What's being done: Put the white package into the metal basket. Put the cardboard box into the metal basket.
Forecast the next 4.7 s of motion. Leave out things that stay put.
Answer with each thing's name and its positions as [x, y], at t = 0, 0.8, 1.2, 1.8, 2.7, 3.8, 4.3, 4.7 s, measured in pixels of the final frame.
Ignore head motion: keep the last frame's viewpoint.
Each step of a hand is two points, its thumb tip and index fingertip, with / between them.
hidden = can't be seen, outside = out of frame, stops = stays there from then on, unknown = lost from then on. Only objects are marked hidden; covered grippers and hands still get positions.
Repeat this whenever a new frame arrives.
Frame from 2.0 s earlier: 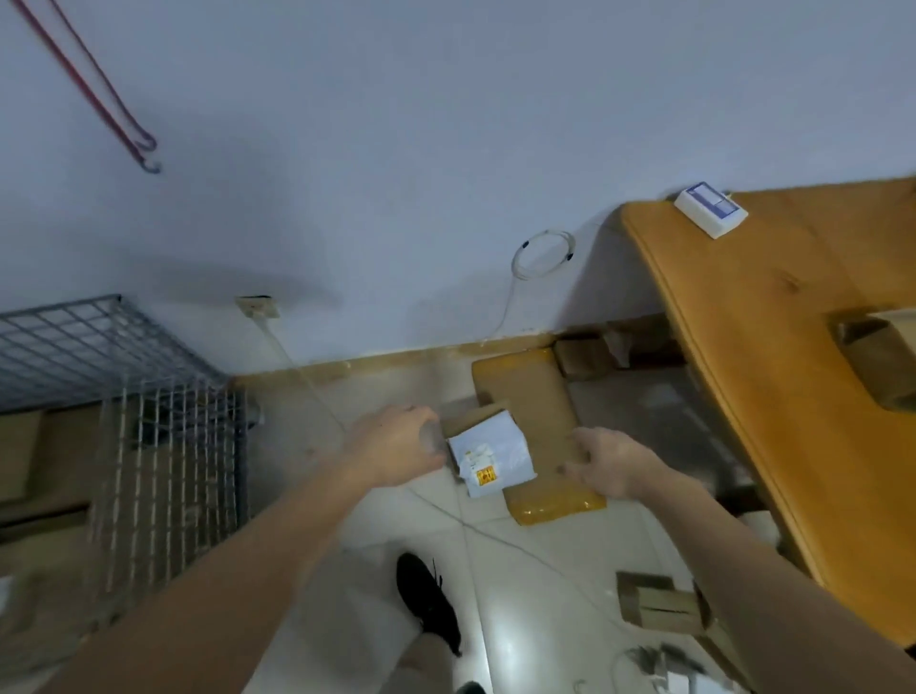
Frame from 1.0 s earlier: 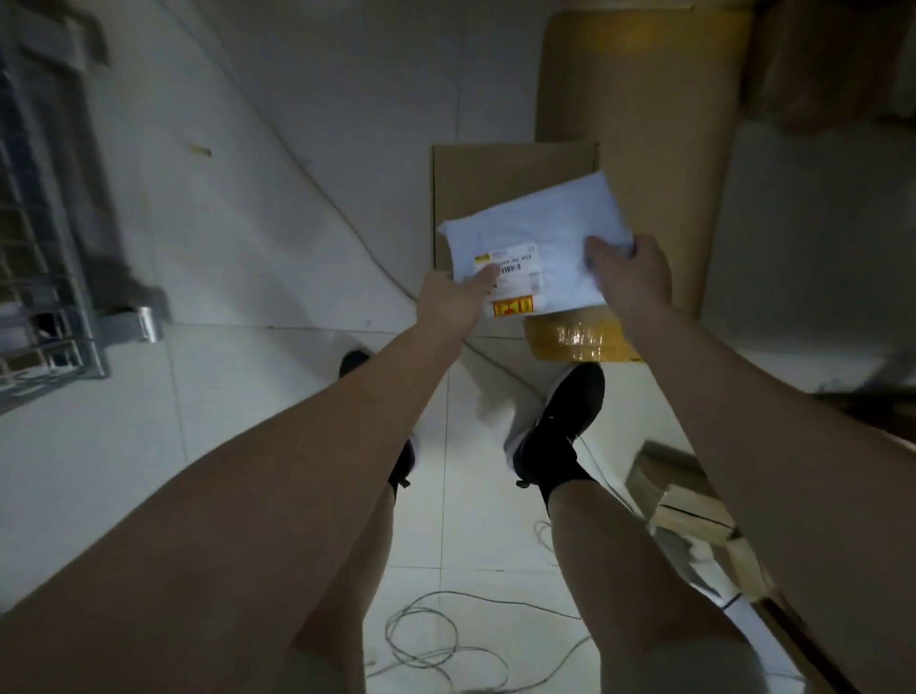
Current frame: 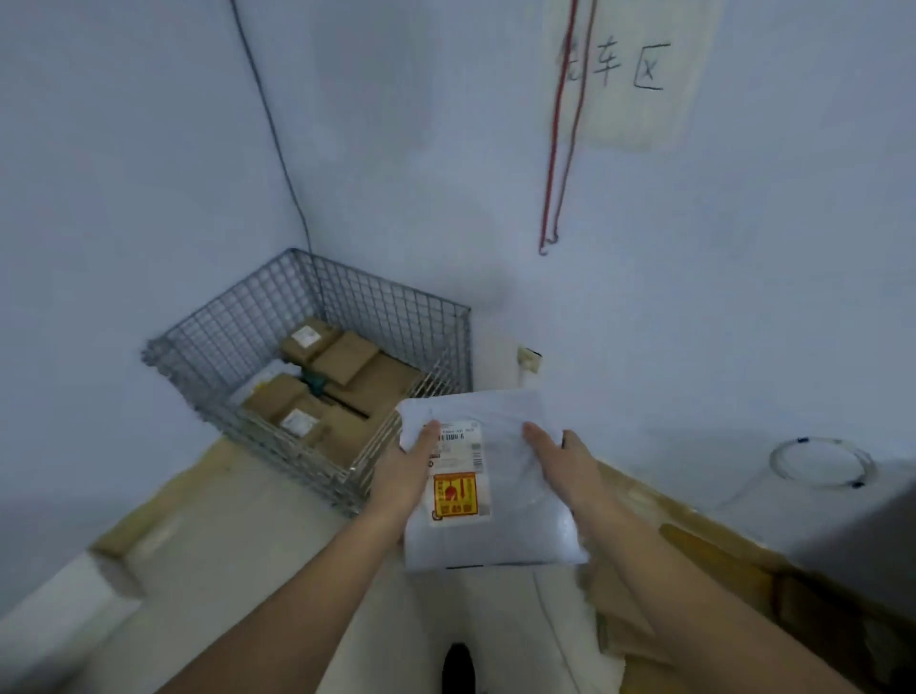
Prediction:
white plastic mailer package: [487, 479] [124, 449] [149, 374] [226, 310] [381, 385] stops
left hand: [435, 422]/[439, 449] [25, 402]/[82, 446] [93, 339]/[94, 360] [204, 271]/[211, 297] [364, 380]/[369, 377] [250, 241]/[291, 230] [245, 388]/[311, 371] [399, 516]/[448, 494]
right hand: [529, 422]/[537, 444] [141, 388]/[183, 394] [167, 324]/[197, 335] [256, 286]/[271, 298] [401, 387]/[407, 396] [251, 261]/[305, 257] [219, 459]/[309, 468] [409, 648]/[507, 680]

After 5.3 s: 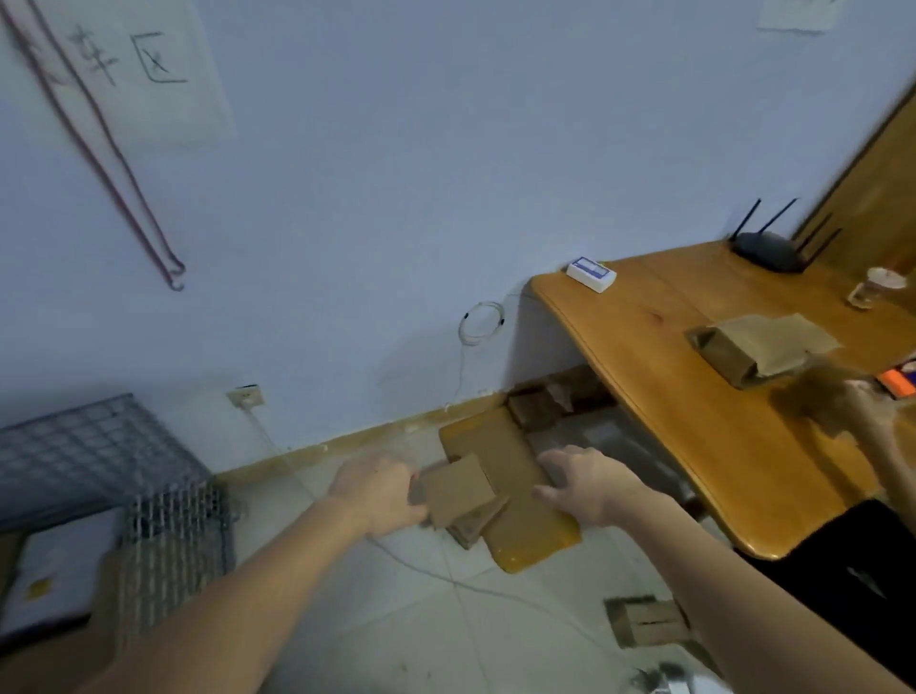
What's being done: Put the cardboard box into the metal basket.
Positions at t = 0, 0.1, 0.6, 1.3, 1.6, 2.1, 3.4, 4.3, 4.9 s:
flat plain cardboard box: [457, 489] [457, 489] [457, 489] [455, 490] [447, 450] [360, 381] outside outside outside
left hand: [435, 510]/[416, 489] [425, 494]/[407, 475] [416, 462]/[404, 460] [444, 494]/[432, 501] [414, 449]/[404, 461] [298, 389]/[299, 414] unknown
right hand: [527, 486]/[540, 455] [517, 465]/[526, 438] [482, 443]/[486, 437] [470, 474]/[479, 472] [467, 426]/[477, 424] [404, 318]/[400, 320] outside outside [30, 570]/[55, 566]

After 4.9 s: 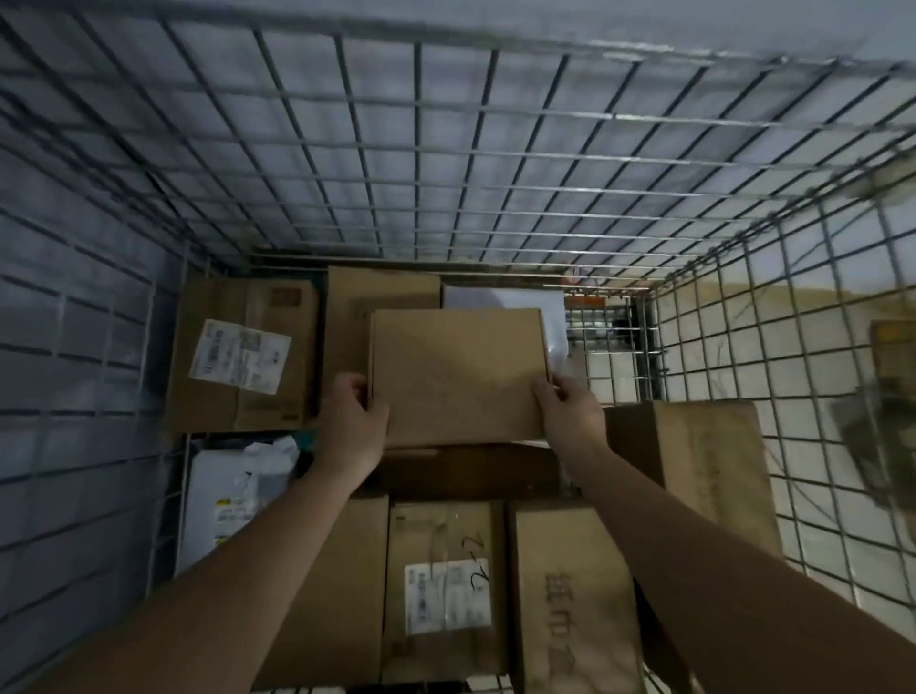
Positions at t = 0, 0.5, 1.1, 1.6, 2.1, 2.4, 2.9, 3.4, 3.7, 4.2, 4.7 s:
cardboard box with green logo: [915, 450] [915, 450] [915, 450] [915, 450] [915, 450] [915, 450] [915, 450] [915, 450] [915, 450] outside outside
left hand: [375, 396]/[364, 382] [367, 471]/[345, 401] unknown
right hand: [541, 375]/[545, 372] [628, 475]/[627, 425] unknown

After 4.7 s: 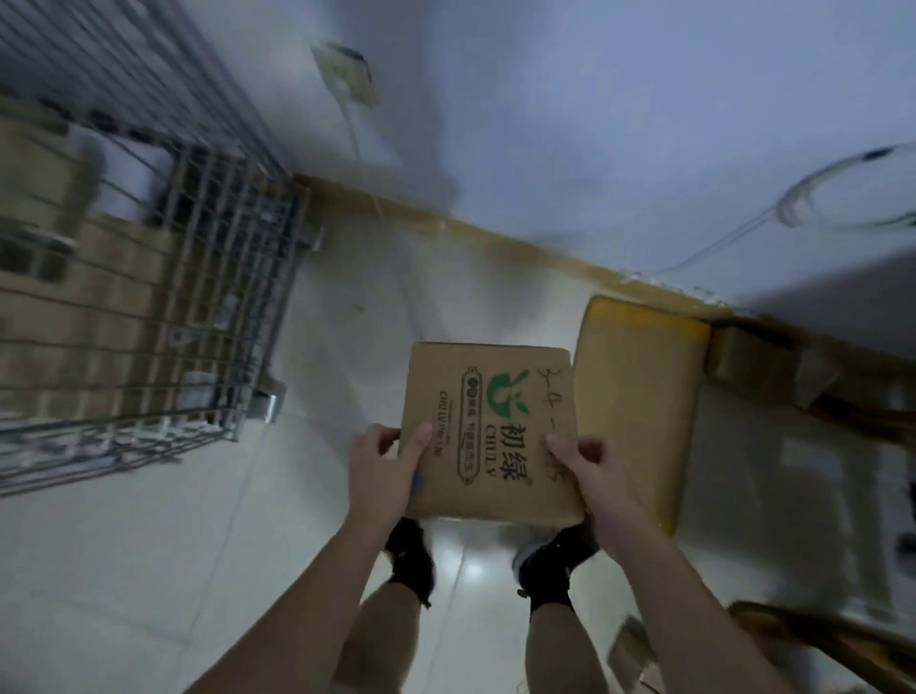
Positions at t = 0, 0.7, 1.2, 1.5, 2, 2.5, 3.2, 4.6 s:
cardboard box with green logo: [491, 432] outside hidden hidden hidden outside [8, 108] [159, 191]

